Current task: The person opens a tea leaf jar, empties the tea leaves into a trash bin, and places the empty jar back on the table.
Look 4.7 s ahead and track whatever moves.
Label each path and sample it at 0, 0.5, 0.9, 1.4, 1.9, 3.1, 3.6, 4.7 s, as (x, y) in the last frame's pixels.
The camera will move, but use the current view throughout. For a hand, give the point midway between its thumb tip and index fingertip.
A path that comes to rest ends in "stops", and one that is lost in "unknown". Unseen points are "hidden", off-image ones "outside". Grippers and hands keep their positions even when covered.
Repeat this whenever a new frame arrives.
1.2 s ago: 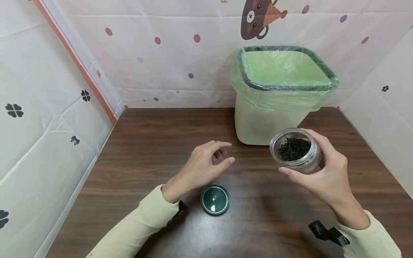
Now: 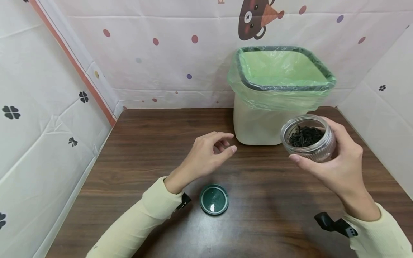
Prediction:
clear glass jar: (308, 140) (315, 134) (320, 131) (323, 124) (326, 118) (338, 104) (343, 97) (344, 86)
left hand: (236, 144) (237, 139) (238, 135) (238, 128) (239, 120) (242, 104) (244, 98) (242, 83)
right hand: (309, 139) (314, 132) (319, 129) (322, 120) (323, 113) (334, 99) (337, 93) (337, 83)

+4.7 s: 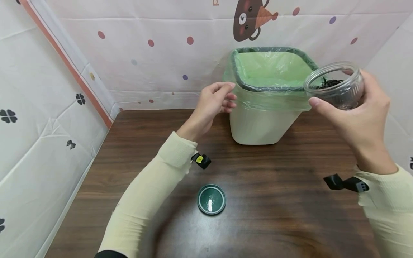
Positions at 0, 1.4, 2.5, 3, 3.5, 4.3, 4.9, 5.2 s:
clear glass jar: (335, 87) (335, 68) (329, 60) (325, 59) (325, 55) (318, 55) stops
left hand: (237, 85) (240, 65) stops
right hand: (328, 84) (336, 66) (333, 51) (324, 55) (325, 49) (316, 49) (315, 48) (313, 48)

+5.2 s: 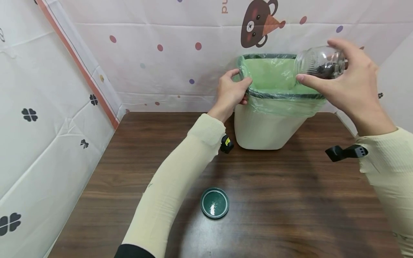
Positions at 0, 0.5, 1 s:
clear glass jar: (321, 64) (318, 64) (312, 68)
right hand: (319, 57) (317, 57) (311, 62)

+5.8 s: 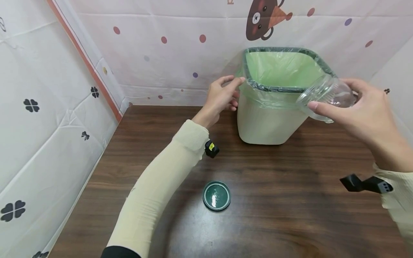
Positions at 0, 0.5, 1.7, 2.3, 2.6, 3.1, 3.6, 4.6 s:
clear glass jar: (327, 97) (322, 103) (305, 126) (297, 133) (295, 136) (288, 142) (283, 148) (275, 159)
left hand: (241, 75) (238, 77) (236, 82) (235, 84) (233, 85) (233, 88) (232, 90) (229, 94)
right hand: (327, 95) (324, 101) (304, 122) (296, 130) (294, 132) (288, 138) (284, 144) (276, 155)

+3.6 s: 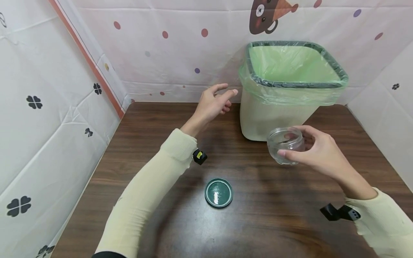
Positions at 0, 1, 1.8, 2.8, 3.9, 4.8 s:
clear glass jar: (286, 145) (278, 156) (273, 164) (266, 175) (265, 179) (264, 179)
left hand: (235, 86) (231, 90) (229, 92) (228, 98) (228, 103) (224, 110)
right hand: (287, 142) (280, 153) (275, 161) (268, 174) (268, 181) (269, 162)

